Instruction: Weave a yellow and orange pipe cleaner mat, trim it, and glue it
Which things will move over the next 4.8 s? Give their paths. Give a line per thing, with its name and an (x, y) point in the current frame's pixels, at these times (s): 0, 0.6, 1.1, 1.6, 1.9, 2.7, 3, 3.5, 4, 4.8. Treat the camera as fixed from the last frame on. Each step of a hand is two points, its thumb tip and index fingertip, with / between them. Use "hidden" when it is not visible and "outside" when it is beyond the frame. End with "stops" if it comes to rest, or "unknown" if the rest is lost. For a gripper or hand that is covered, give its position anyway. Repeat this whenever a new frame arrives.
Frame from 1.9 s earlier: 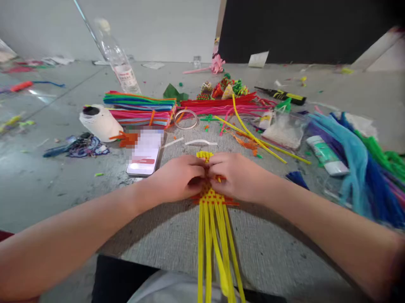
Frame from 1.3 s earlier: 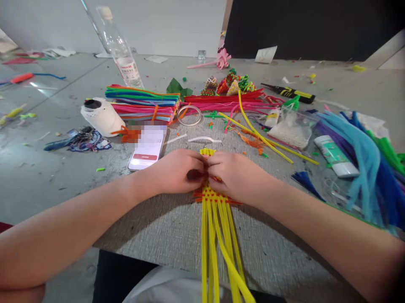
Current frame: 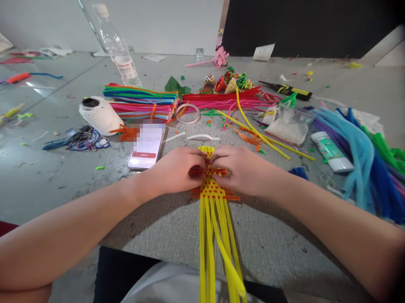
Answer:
left hand: (202, 175)/(204, 175) (204, 178)/(217, 179) (202, 177)/(215, 180) (201, 183)/(202, 185) (200, 182)/(198, 184) (206, 179)/(210, 174) (203, 176)/(207, 176) (202, 174)/(205, 176) (203, 182)/(206, 176) (206, 183)/(207, 177)
right hand: (214, 175)/(214, 179) (220, 176)/(221, 180) (216, 172)/(225, 181) (220, 182)/(222, 188) (216, 179)/(224, 188) (214, 179)/(218, 184) (212, 177)/(214, 181) (208, 176)/(212, 182) (219, 184)/(217, 186) (216, 176)/(217, 181)

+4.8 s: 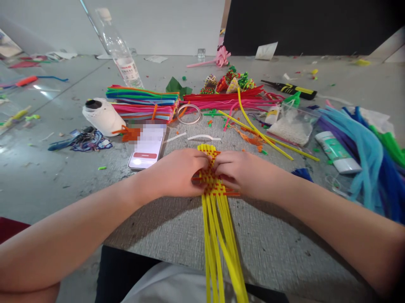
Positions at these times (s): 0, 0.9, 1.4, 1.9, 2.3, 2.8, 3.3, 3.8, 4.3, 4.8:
left hand: (207, 184)/(208, 177) (206, 182)/(210, 181) (210, 184)/(210, 182) (210, 185)/(213, 178) (211, 185)/(209, 179) (211, 183)/(210, 177) (208, 182)/(210, 178) (202, 185)/(204, 177) stops
right hand: (217, 176)/(218, 182) (220, 176)/(220, 181) (216, 176)/(220, 181) (220, 184)/(220, 184) (218, 181)/(222, 185) (213, 180)/(217, 185) (216, 178)/(222, 185) (211, 182)/(211, 185) (209, 184)/(208, 184) (206, 181)/(211, 189)

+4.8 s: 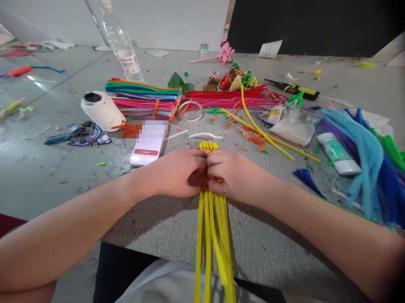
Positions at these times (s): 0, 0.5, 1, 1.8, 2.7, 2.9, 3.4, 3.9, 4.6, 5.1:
left hand: (202, 183)/(204, 182) (201, 184)/(198, 182) (201, 179)/(199, 181) (205, 187)/(203, 187) (204, 184)/(202, 186) (204, 182)/(201, 185) (205, 184)/(203, 187) (203, 184)/(204, 185) (206, 182)/(203, 184) (209, 184)/(208, 174)
right hand: (207, 180)/(213, 187) (206, 184)/(206, 185) (211, 179)/(211, 184) (216, 185)/(213, 185) (209, 183)/(209, 185) (212, 181)/(213, 187) (211, 183)/(213, 189) (210, 186)/(210, 187) (215, 183)/(208, 182) (216, 178)/(214, 184)

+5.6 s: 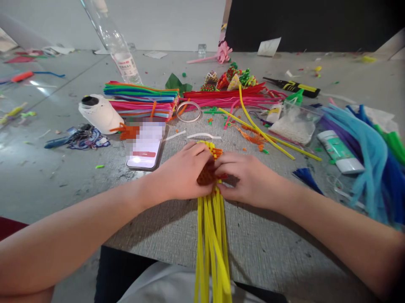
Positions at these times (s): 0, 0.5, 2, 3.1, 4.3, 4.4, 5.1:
yellow and orange woven pipe cleaner mat: (213, 191) (214, 192) (204, 191) (205, 191) stops
left hand: (211, 182)/(211, 170) (212, 182)/(211, 168) (200, 182)/(198, 187) (201, 185)/(198, 185) (198, 185)/(195, 186) stops
right hand: (218, 183)/(216, 185) (217, 181)/(218, 187) (207, 179)/(212, 188) (210, 182)/(213, 190) (213, 184)/(209, 189) (211, 183)/(212, 191) (207, 184)/(202, 183)

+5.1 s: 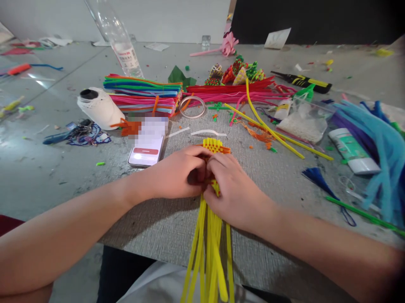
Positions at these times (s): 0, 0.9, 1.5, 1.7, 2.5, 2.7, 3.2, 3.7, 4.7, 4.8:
left hand: (203, 186)/(200, 184) (207, 184)/(206, 183) (200, 181)/(201, 185) (203, 182)/(205, 183) (201, 189)/(204, 190) (205, 189)/(208, 187) (206, 189)/(208, 189) (200, 186)/(205, 189) (201, 223)/(205, 202) (209, 218)/(205, 204)
right hand: (212, 184)/(207, 182) (209, 178)/(212, 186) (212, 177)/(214, 185) (219, 176)/(215, 182) (210, 192)/(211, 188) (210, 188)/(212, 189) (218, 189)/(212, 192) (220, 194)/(212, 200) (228, 197)/(232, 200) (229, 193)/(233, 199)

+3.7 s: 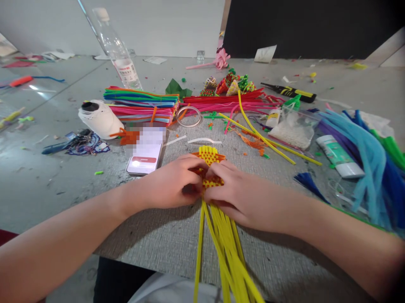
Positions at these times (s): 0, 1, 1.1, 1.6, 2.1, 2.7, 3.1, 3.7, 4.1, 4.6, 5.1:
yellow and orange woven pipe cleaner mat: (212, 189) (212, 194) (212, 194) (212, 196) (213, 194) (214, 196) (217, 194) (217, 195) (216, 195) (217, 195) (214, 198)
left hand: (197, 193)/(202, 196) (198, 231)/(202, 209) (205, 225)/(202, 211) (213, 205)/(203, 198) (210, 204)/(202, 196) (211, 198)/(210, 193) (210, 199)/(217, 201) (211, 201)/(216, 203) (203, 202)/(219, 210) (200, 202)/(214, 205) (207, 198)/(205, 198)
right hand: (216, 201)/(209, 207) (224, 204)/(227, 206) (225, 199)/(228, 206) (217, 199)/(218, 200) unknown

